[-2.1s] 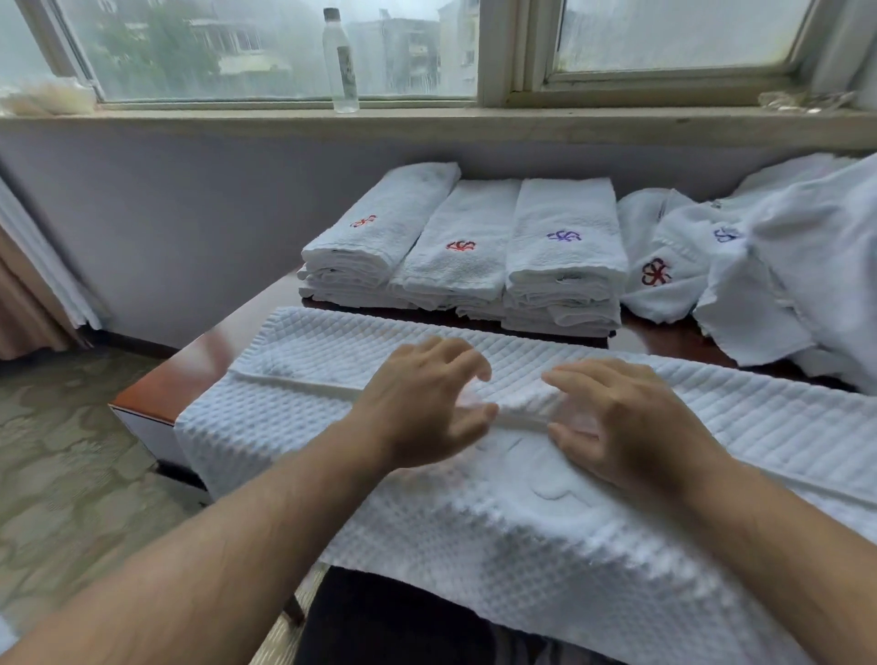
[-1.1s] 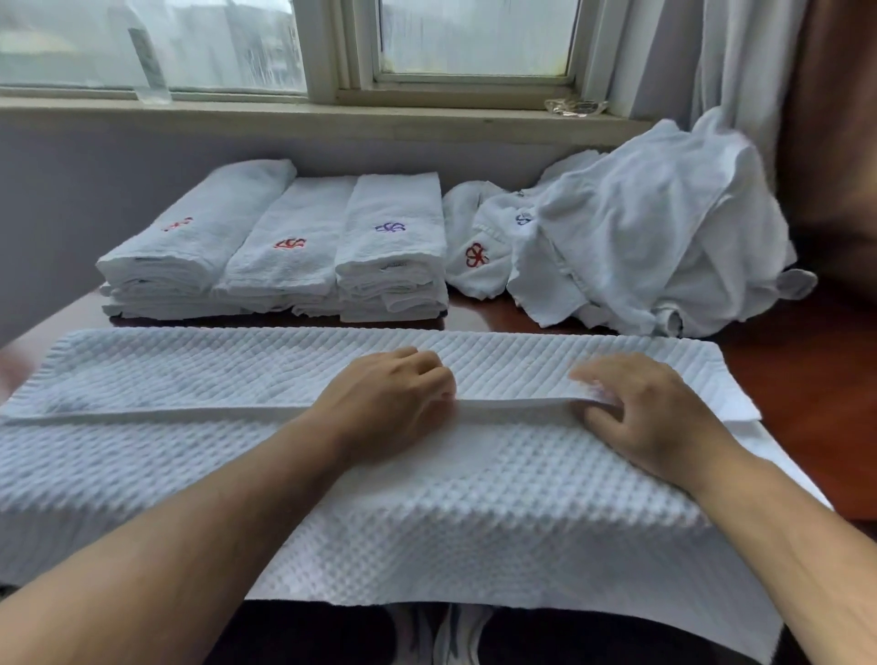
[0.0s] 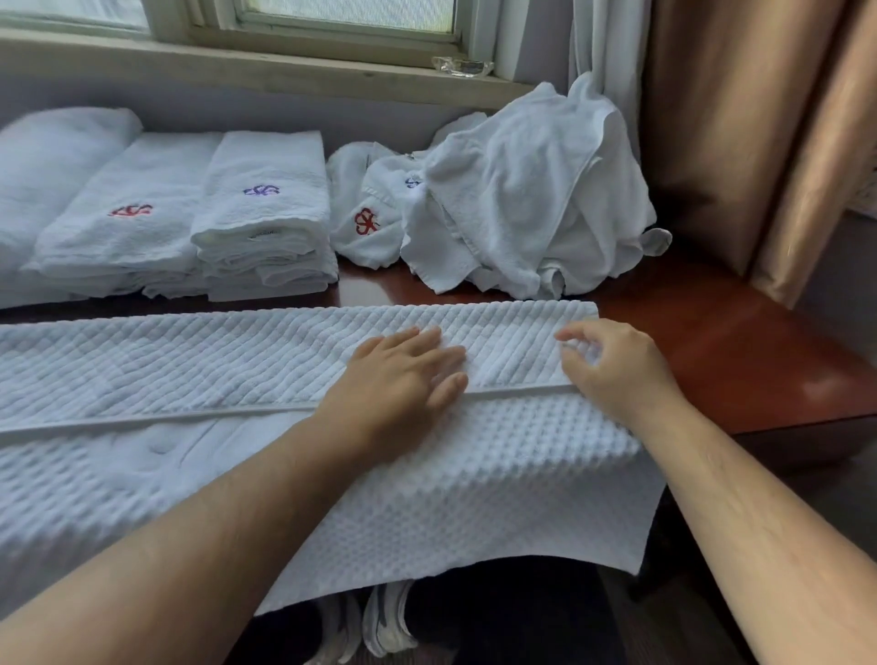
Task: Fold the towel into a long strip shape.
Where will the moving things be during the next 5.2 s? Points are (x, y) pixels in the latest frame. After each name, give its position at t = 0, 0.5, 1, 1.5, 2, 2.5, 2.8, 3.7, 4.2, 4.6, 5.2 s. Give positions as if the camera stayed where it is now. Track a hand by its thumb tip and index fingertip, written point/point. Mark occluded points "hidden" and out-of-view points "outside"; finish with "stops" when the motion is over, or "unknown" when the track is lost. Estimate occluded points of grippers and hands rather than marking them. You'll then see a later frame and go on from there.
white waffle-textured towel: (260, 432) (260, 433) (294, 436) (298, 434) (273, 416) (342, 376) (349, 383) (212, 390) (161, 387) (145, 384) (171, 393)
left hand: (464, 372)/(467, 348) (470, 388)/(470, 350) (461, 384)/(473, 359) (454, 350)/(475, 376) (414, 334)/(392, 370) (443, 300)/(421, 312) (446, 319)/(431, 304) outside outside outside outside
right hand: (564, 350)/(554, 337) (602, 358)/(594, 349) (646, 482)/(689, 451) (640, 383)/(624, 366) (489, 282)/(509, 307) (527, 281)/(539, 308) (556, 277)/(573, 307) (50, 586)/(53, 520) (103, 308)/(146, 311) (104, 335)/(151, 331) (141, 312)/(177, 316)

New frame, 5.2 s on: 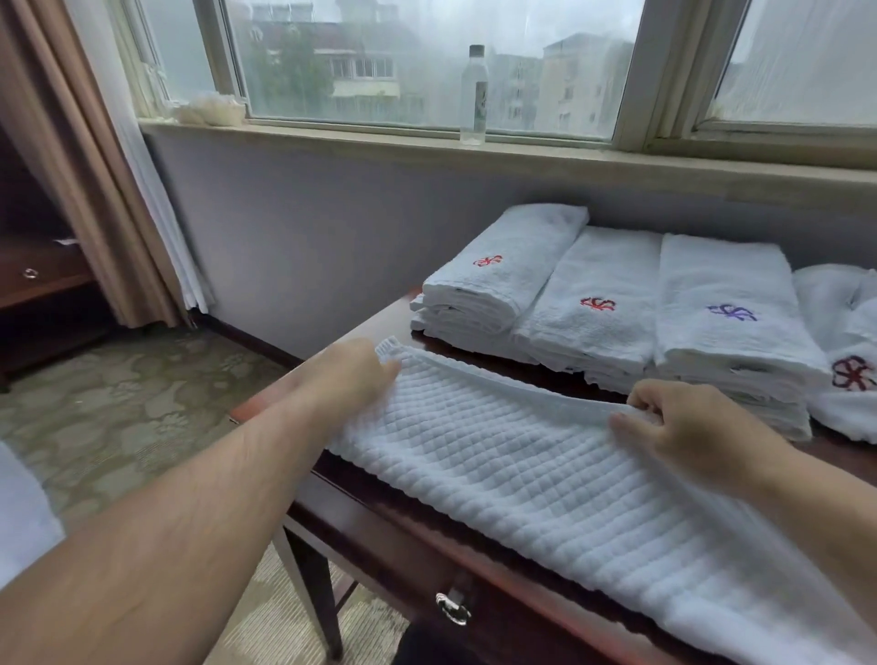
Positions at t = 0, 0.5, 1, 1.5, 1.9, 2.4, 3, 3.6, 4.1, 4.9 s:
white waffle-textured towel: (610, 500) (609, 496) (628, 500) (700, 544) (730, 549) (739, 556) (735, 553) (727, 557) (785, 583) (791, 584)
left hand: (388, 354)/(371, 370) (457, 378)/(461, 361) (536, 406)/(560, 369) (845, 495)/(808, 439) outside outside outside outside outside outside
right hand: (609, 411)/(639, 428) (637, 415)/(665, 442) (665, 435)/(710, 458) outside outside outside outside outside outside outside

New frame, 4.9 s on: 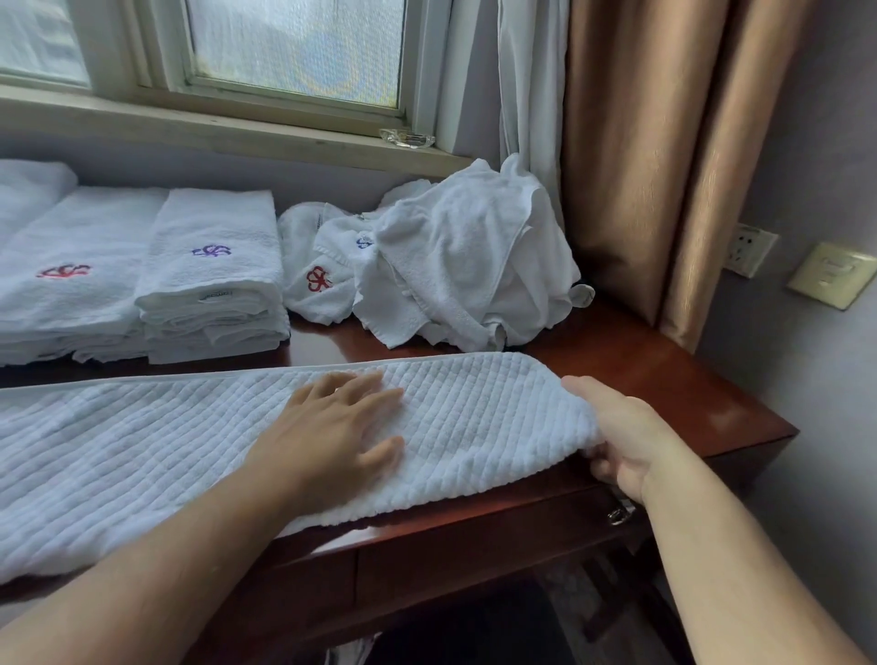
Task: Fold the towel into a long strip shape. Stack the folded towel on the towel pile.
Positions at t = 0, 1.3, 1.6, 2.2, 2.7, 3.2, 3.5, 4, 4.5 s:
white waffle-textured towel: (254, 446) (7, 430) outside outside outside outside outside outside outside
left hand: (402, 434)/(404, 380) outside outside outside outside outside outside outside outside
right hand: (562, 379)/(555, 410) (106, 469)/(98, 470) outside outside outside (162, 389)/(178, 403) (44, 427)/(61, 408) (44, 425)/(100, 395) outside

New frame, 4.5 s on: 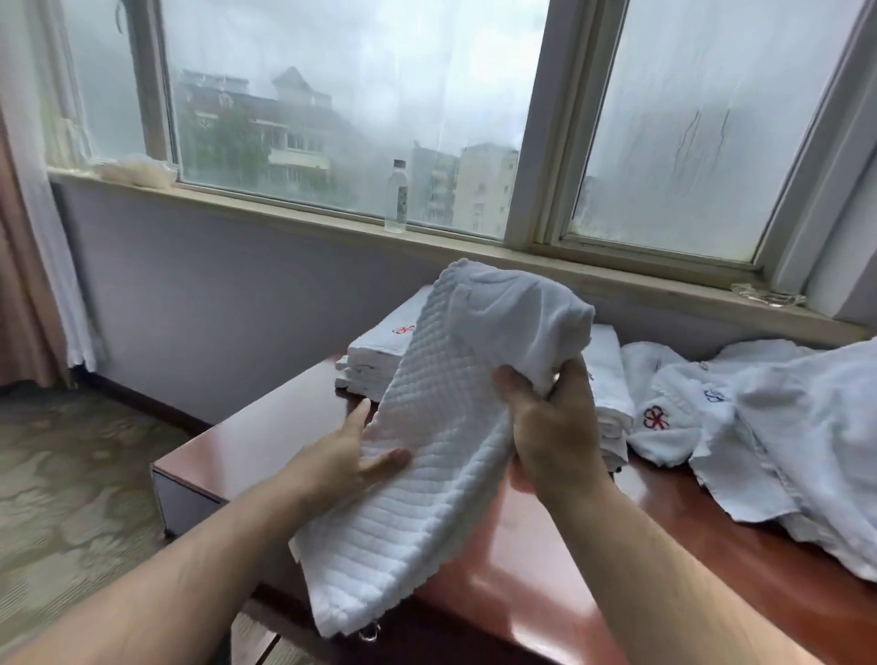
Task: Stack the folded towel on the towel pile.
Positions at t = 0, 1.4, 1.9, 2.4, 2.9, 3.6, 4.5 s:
white waffle-textured towel: (438, 432) (422, 297) (424, 320) (424, 324) (424, 312) stops
white towel with orange flower outline: (815, 432) (815, 432) (815, 432) (815, 432) (815, 432) (815, 432) (864, 450)
left hand: (413, 445)/(370, 393) (397, 271)/(393, 296) (400, 302)/(386, 321) (435, 315)/(414, 298) (448, 331)/(436, 314) (718, 451)/(714, 426) (721, 453)/(728, 438)
right hand: (497, 368)/(517, 342) (469, 249)/(473, 246) (477, 278)/(489, 287) (455, 285)/(453, 288) (514, 335)/(516, 328) (819, 476)/(816, 467) outside

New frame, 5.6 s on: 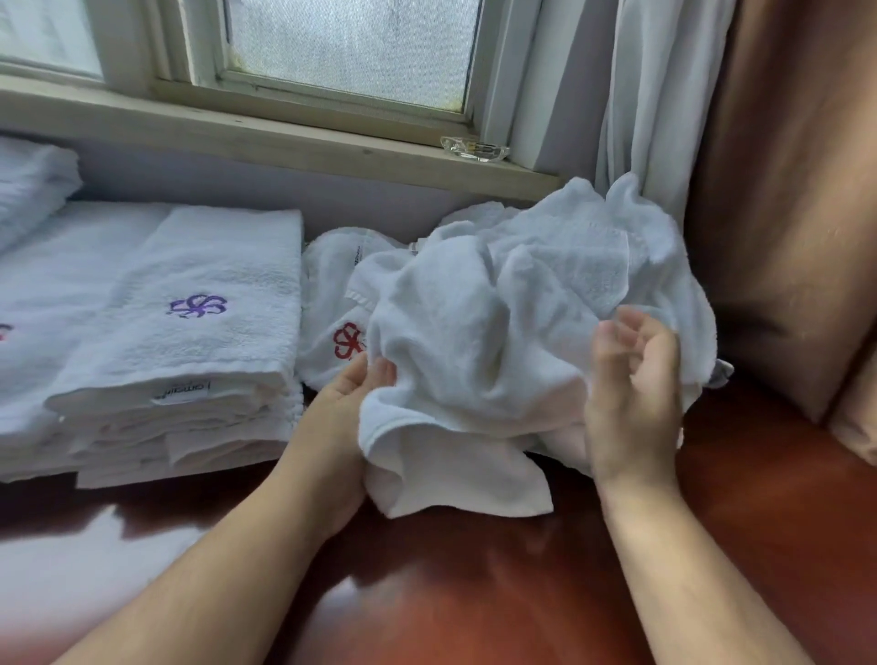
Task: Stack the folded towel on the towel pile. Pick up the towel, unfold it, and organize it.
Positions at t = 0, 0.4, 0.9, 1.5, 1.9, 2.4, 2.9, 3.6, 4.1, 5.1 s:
white towel with orange flower outline: (473, 363) (471, 383) (445, 422) (498, 656) outside (437, 651) (444, 660) outside outside (186, 644)
left hand: (392, 358)/(417, 350) (443, 410)/(457, 388) (408, 439)/(379, 444) (273, 661)/(299, 627) outside outside outside/(54, 434) unknown
right hand: (608, 319)/(600, 318) (488, 377)/(502, 371) (562, 346)/(577, 361) (421, 617)/(440, 532) (307, 536)/(297, 497) (254, 521)/(280, 499) (322, 482)/(302, 559) outside/(215, 654) outside/(9, 523) (32, 630)/(109, 536)

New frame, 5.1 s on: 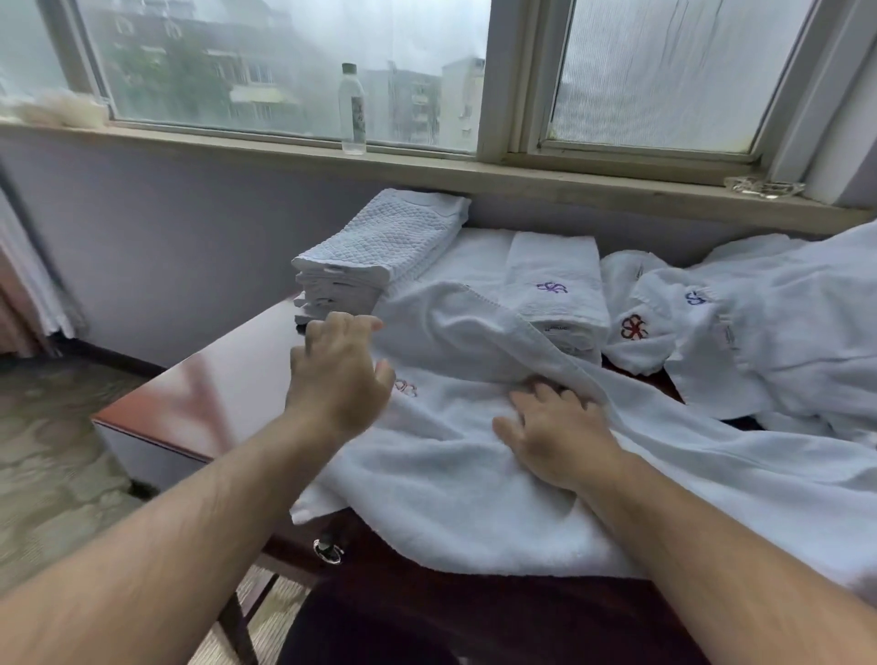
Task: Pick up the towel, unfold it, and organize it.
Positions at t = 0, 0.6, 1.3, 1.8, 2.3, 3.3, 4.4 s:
white towel with orange flower outline: (548, 452) (548, 419) (528, 440) (531, 459) (518, 472) (512, 468) (539, 495)
left hand: (379, 356)/(375, 320) (390, 422)/(411, 411) (418, 458)/(400, 489) (635, 495)/(628, 443) (627, 453)/(604, 440) (787, 541)/(725, 463) (759, 529)/(711, 452)
right hand: (498, 413)/(508, 394) (499, 410)/(516, 427) (543, 405)/(570, 436) (709, 454)/(738, 466) (774, 445)/(777, 445) outside (790, 490)/(769, 491)

